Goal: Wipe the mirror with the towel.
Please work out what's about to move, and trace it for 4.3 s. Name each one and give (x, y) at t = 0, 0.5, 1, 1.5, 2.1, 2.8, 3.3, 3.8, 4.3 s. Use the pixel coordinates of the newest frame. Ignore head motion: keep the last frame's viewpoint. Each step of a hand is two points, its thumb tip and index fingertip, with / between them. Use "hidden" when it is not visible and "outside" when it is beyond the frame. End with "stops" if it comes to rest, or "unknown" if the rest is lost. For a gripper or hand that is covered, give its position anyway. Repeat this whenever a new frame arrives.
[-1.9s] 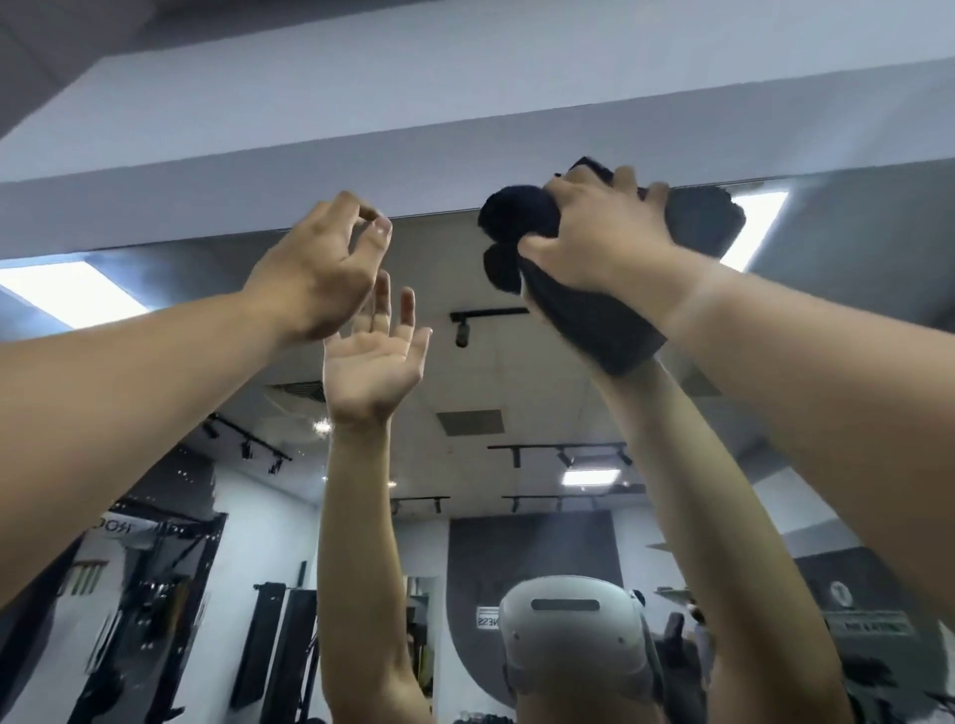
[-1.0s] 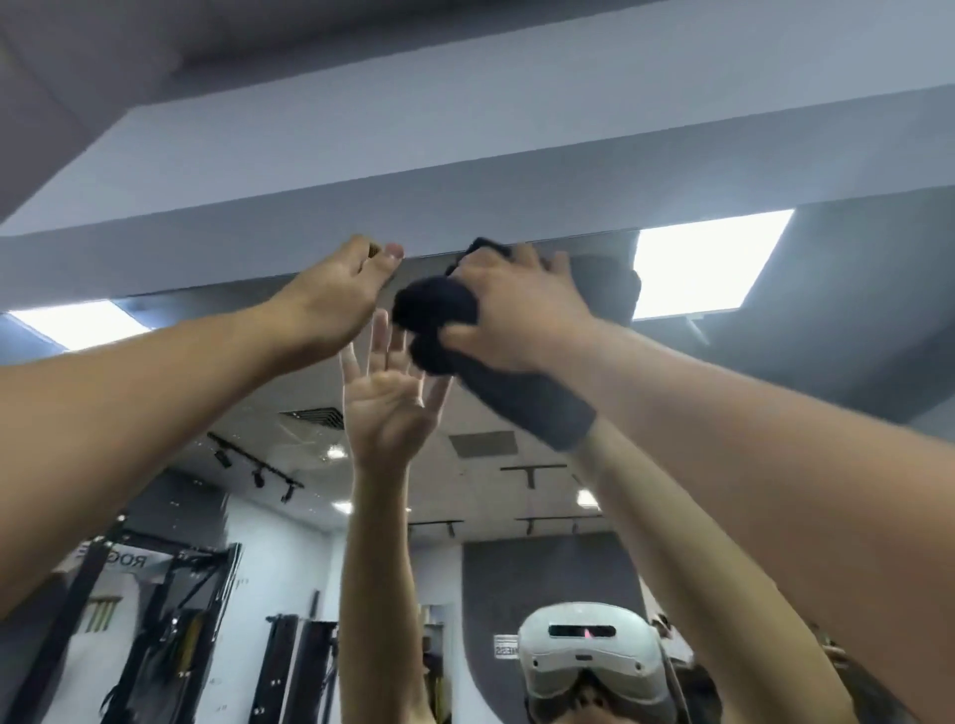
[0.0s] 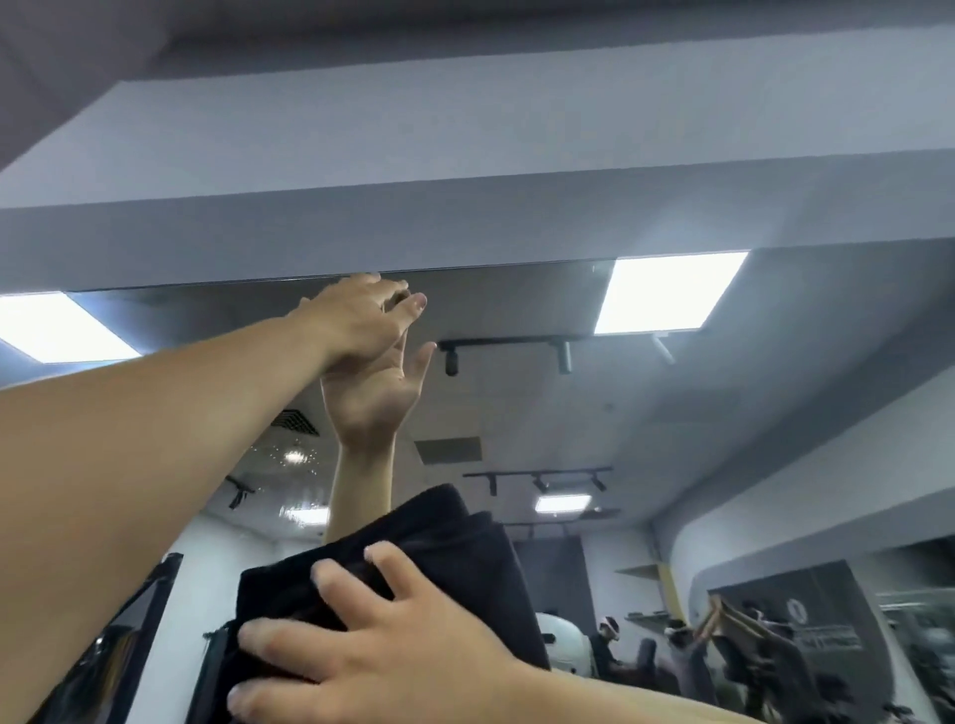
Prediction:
black folded towel: (391, 605) (516, 292) (254, 610) (345, 348) (266, 431) (322, 319) (205, 361) outside (241, 303)
left hand: (420, 292)/(403, 283) (367, 286)/(360, 292) (295, 270)/(289, 298) (274, 295)/(266, 332) (226, 308)/(236, 291) (193, 275)/(218, 302) (126, 318)/(128, 334) (51, 318)/(68, 349) outside/(63, 300)
right hand: (292, 713)/(248, 670) (459, 291)/(486, 264) (142, 715)/(142, 627) (275, 372)/(294, 326) (182, 499)/(202, 422) (251, 324)/(285, 287) (125, 391)/(161, 334) outside (172, 298)/(219, 276)

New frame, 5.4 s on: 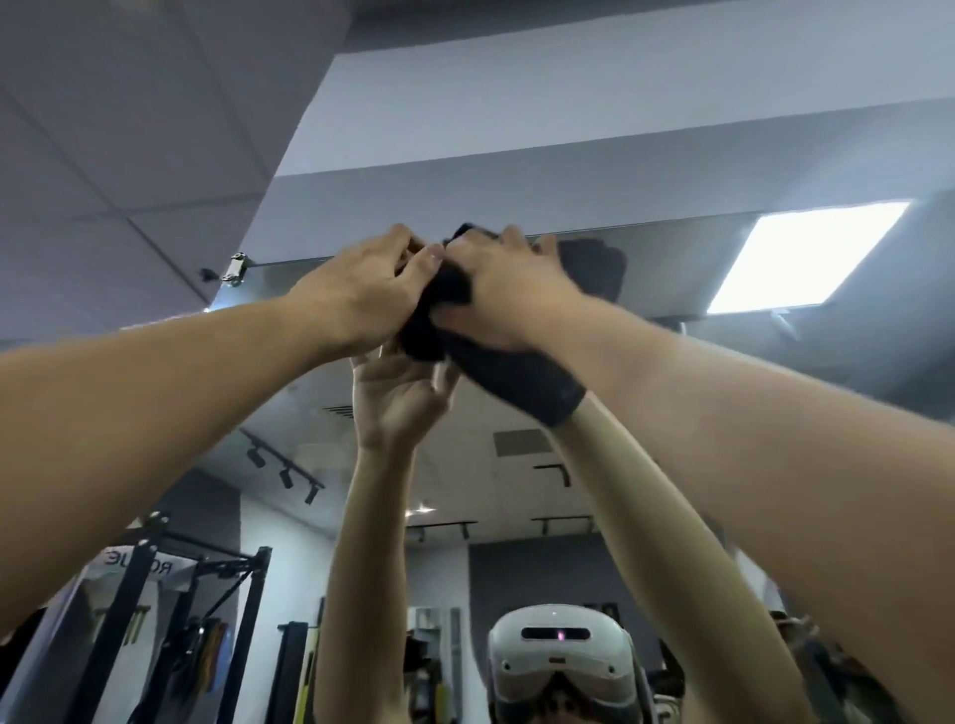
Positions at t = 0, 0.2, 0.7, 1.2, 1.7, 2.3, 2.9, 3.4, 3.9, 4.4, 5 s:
black folded towel: (500, 296) (525, 256) (330, 499) (334, 403) (376, 280) (189, 490) (262, 313) (225, 382) (233, 476) (179, 642) outside
left hand: (433, 244)/(422, 269) (386, 254)/(377, 259) (347, 264)/(336, 300) (280, 247)/(270, 285) (172, 292)/(200, 338) (142, 279)/(200, 310) (127, 307)/(152, 275) (122, 367)/(173, 349) (128, 438)/(217, 381) (14, 657)/(148, 533) outside
right hand: (432, 309)/(442, 259) (462, 257)/(488, 229) (240, 615)/(233, 499) (248, 447)/(251, 378) (308, 283)/(343, 252) (76, 557)/(107, 469) (170, 310)/(214, 282) (133, 390)/(169, 343) (99, 518)/(155, 391) outside/(79, 538) outside

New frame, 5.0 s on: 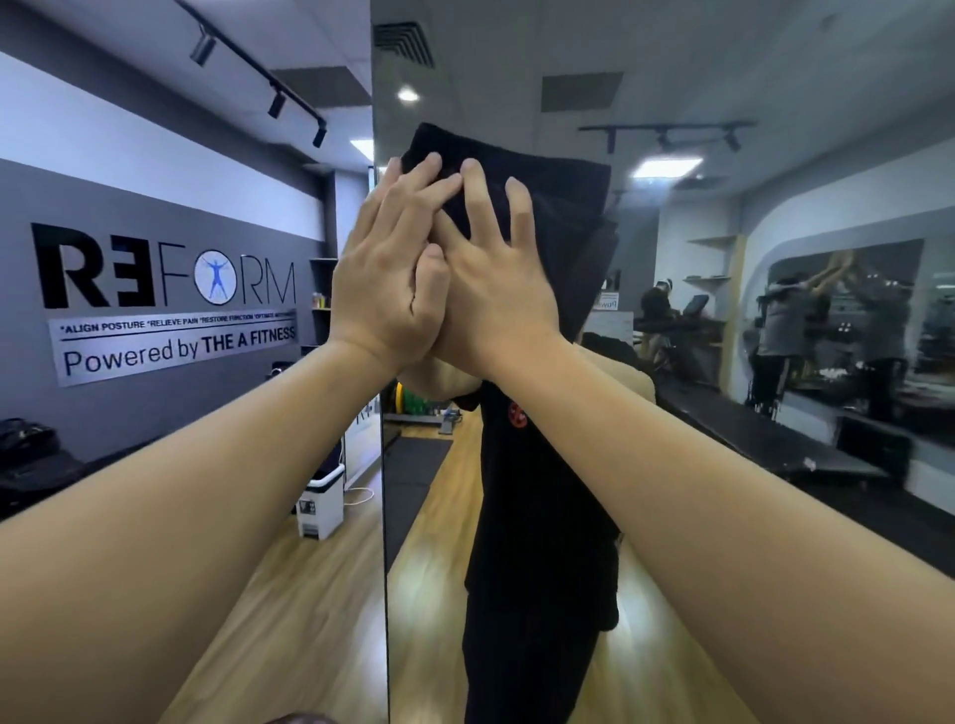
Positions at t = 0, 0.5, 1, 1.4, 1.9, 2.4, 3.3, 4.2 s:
black folded towel: (504, 239) (503, 292) (556, 255) (768, 161) (945, 161) (749, 319) (819, 303) (937, 239)
left hand: (430, 245)/(451, 181) (441, 298)/(454, 236) (504, 234)/(507, 158) (606, 144)/(609, 72) (660, 155)/(670, 92) (650, 153)/(667, 91) (665, 167)/(670, 90) (674, 176)/(665, 102)
right hand: (406, 289)/(407, 185) (413, 344)/(408, 249) (466, 292)/(477, 198) (672, 159)/(730, 48) (860, 107)/outside (650, 328)/(699, 245) (717, 293)/(783, 213) (855, 202)/(924, 119)

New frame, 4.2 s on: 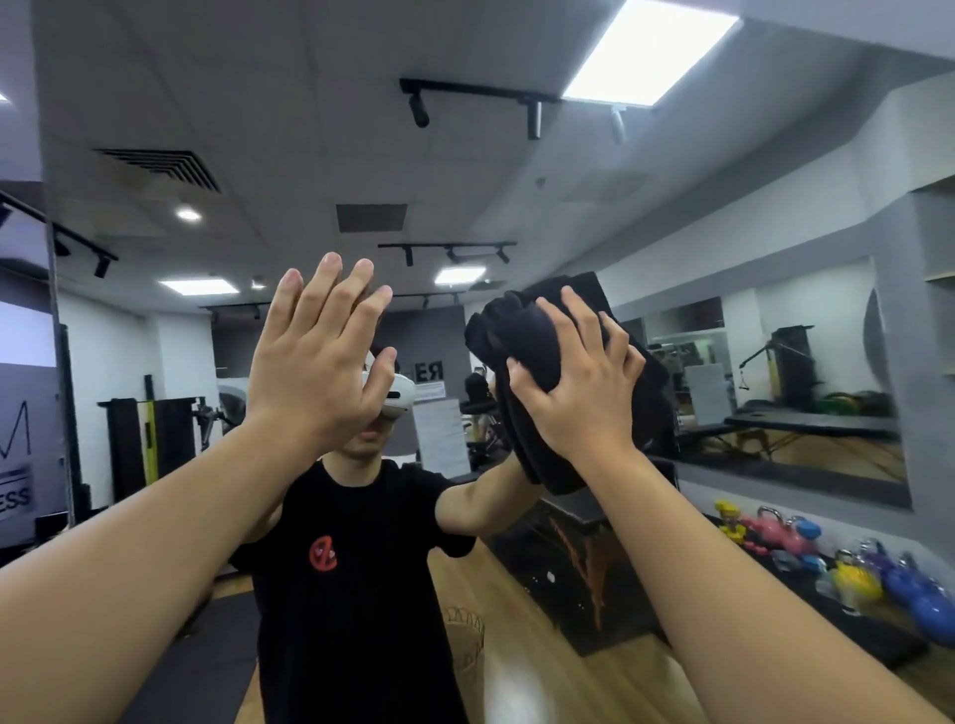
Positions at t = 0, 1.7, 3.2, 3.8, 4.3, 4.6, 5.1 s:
black folded towel: (570, 381) (693, 372) (467, 494) (677, 531) (715, 549) (579, 632) (608, 637)
left hand: (386, 350)/(372, 290) (427, 320)/(415, 253) (447, 410)/(456, 386) (541, 458)/(550, 403) (506, 422)/(496, 393) (492, 441)/(458, 461) (505, 449)/(478, 438)
right hand: (518, 359)/(543, 302) (670, 335)/(707, 301) (381, 541)/(402, 446) (635, 509)/(663, 453) (690, 504)/(728, 486) (509, 606)/(560, 549) (556, 631)/(593, 565)

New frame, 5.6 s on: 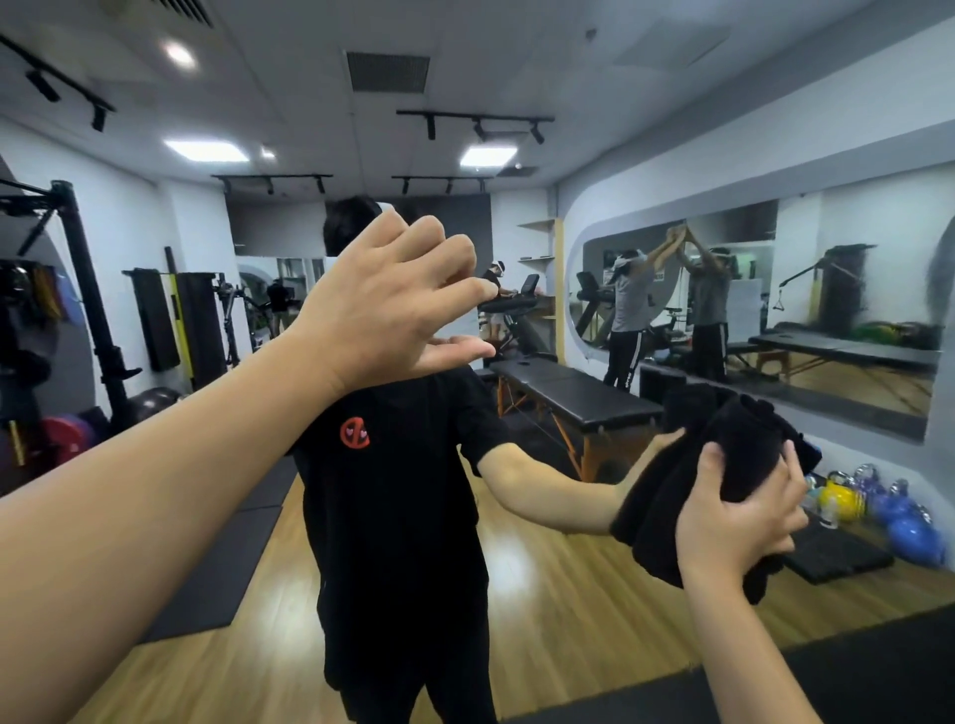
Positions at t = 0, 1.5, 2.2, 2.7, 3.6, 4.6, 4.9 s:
black folded towel: (719, 485) (566, 435) (666, 330) (476, 499) (411, 563) (319, 593) (418, 496)
left hand: (492, 328)/(472, 269) (477, 298)/(478, 272) (475, 298)/(477, 270) (472, 299)/(477, 268) (469, 293)/(477, 270) (468, 292)/(465, 272) (427, 313)/(427, 296)
right hand: (717, 448)/(757, 442) (489, 415)/(544, 353) (634, 279)/(667, 273) (405, 546)/(411, 461) (347, 609)/(342, 534) (249, 647)/(241, 576) (359, 525)/(381, 440)

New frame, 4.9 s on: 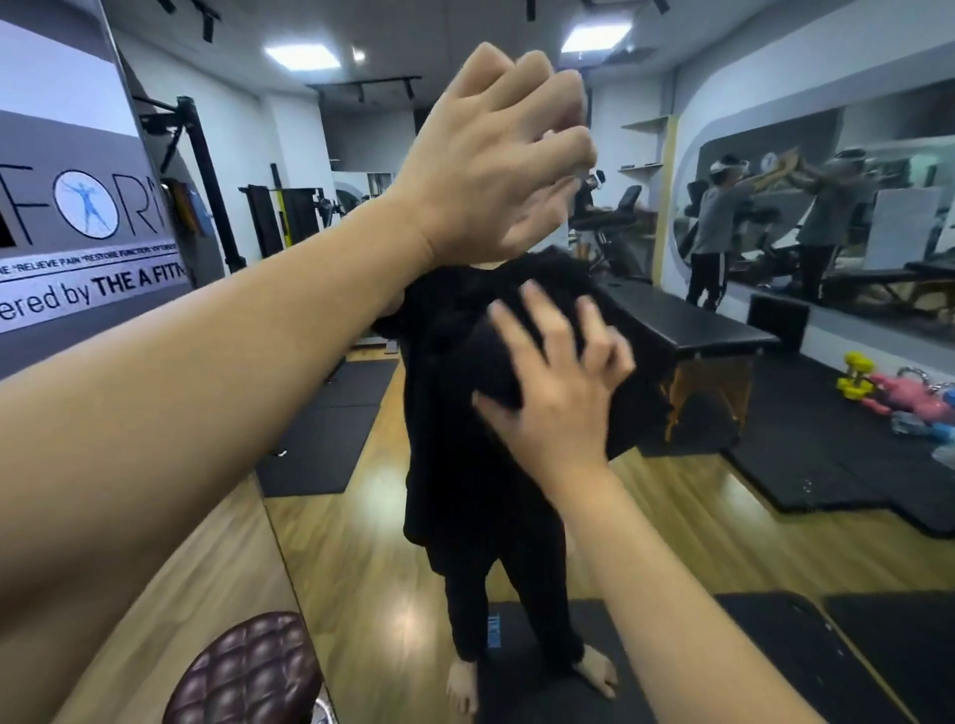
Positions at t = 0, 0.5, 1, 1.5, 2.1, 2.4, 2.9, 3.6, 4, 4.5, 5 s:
black folded towel: (537, 358) (422, 368) (386, 364) (398, 505) (386, 509) (384, 582) (384, 500) (358, 349) (367, 315) (387, 444) (466, 507)
left hand: (565, 161)/(565, 144) (367, 176)/(351, 145) (367, 174)/(358, 156) (373, 261)/(369, 246) (333, 336)/(331, 319) (336, 340)/(332, 322) (308, 318)/(306, 300) (187, 287)/(180, 236) (189, 276)/(177, 231) (260, 321)/(262, 276) (431, 421)/(458, 388)
right hand: (482, 380)/(505, 303) (336, 385)/(376, 312) (330, 384)/(323, 322) (357, 546)/(333, 493) (324, 524)/(325, 473) (352, 605)/(323, 573) (339, 518)/(320, 471) (297, 384)/(289, 306) (302, 336)/(303, 256) (328, 473)/(325, 410) (410, 520)/(414, 469)

